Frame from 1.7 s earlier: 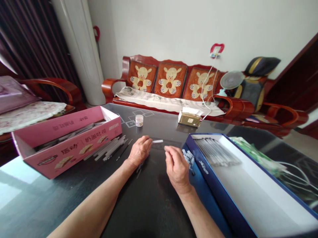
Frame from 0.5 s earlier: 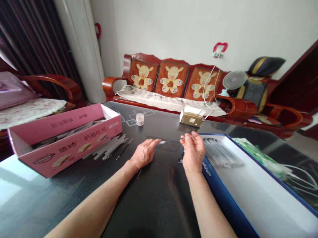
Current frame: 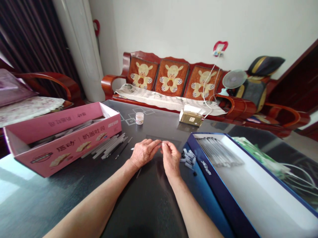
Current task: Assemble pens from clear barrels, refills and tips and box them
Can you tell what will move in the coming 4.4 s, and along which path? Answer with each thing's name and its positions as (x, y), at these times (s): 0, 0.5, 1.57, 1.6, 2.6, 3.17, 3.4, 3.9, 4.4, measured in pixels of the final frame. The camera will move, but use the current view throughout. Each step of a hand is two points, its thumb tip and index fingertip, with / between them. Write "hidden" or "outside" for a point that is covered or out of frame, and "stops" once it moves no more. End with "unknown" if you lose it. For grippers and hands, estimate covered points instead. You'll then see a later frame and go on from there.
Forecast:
clear pen barrel: (151, 146) (144, 148) (144, 147) (144, 147) (147, 148) stops
small black pen end plug: hidden hidden (169, 146) (165, 146) (161, 147) (160, 147) (159, 147) (160, 148) (161, 148)
left hand: (158, 147)/(160, 141) (154, 144)/(156, 139) (155, 145)/(157, 141) (155, 145)/(157, 141) (158, 149)/(160, 149) stops
right hand: (164, 143)/(163, 142) (161, 150)/(156, 145) (171, 148)/(170, 147) (169, 147)/(168, 145) (162, 147)/(162, 145) (162, 147)/(161, 145) (160, 148)/(160, 145) (162, 145)/(160, 149) (163, 145)/(161, 149)

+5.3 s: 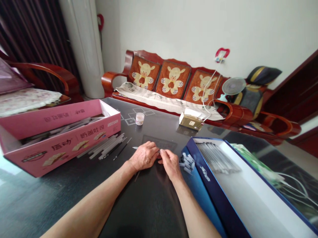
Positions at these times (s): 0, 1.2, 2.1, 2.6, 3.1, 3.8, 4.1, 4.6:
clear pen barrel: (148, 149) (152, 138) (154, 141) (159, 149) (159, 150) (158, 147) stops
left hand: (159, 152)/(158, 154) (151, 141)/(153, 140) (154, 144)/(156, 144) (157, 150)/(160, 149) (157, 152)/(160, 151) (156, 149)/(158, 148) stops
right hand: (161, 149)/(158, 153) (168, 150)/(164, 148) (182, 150)/(181, 150) (169, 151)/(168, 149) (170, 149)/(169, 145) (170, 158)/(167, 158) (182, 153)/(180, 151) (174, 145)/(174, 142)

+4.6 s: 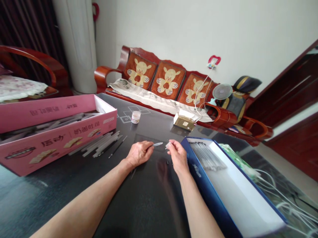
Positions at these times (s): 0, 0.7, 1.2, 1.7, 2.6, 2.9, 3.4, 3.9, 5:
clear pen barrel: (154, 145) (155, 148) (156, 149) (158, 147) (203, 154) hidden hidden hidden hidden
translucent pen cap: (168, 145) (162, 147) (162, 149) (163, 149) hidden hidden hidden hidden hidden
left hand: (153, 147)/(155, 146) (153, 149)/(155, 149) (154, 150)/(153, 151) (154, 147)/(155, 145) (143, 141)/(146, 138) (142, 141)/(145, 138) (126, 136)/(128, 136) (114, 139)/(111, 141) (112, 139)/(110, 140)
right hand: (170, 144)/(170, 141) (165, 146)/(166, 143) (164, 147)/(164, 146) (162, 148)/(161, 147) (205, 158)/(206, 160) (188, 153)/(184, 153) (162, 163)/(158, 162) (161, 163)/(157, 163) (118, 151)/(114, 152)

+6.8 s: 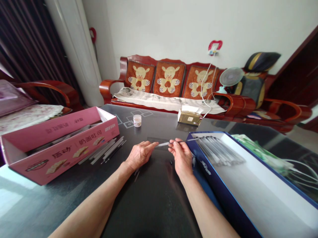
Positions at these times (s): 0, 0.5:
thin pen refill: (183, 141) (173, 144)
left hand: (152, 148)/(157, 143) (159, 151)/(163, 141)
right hand: (175, 141)/(176, 140) (163, 147)/(163, 145)

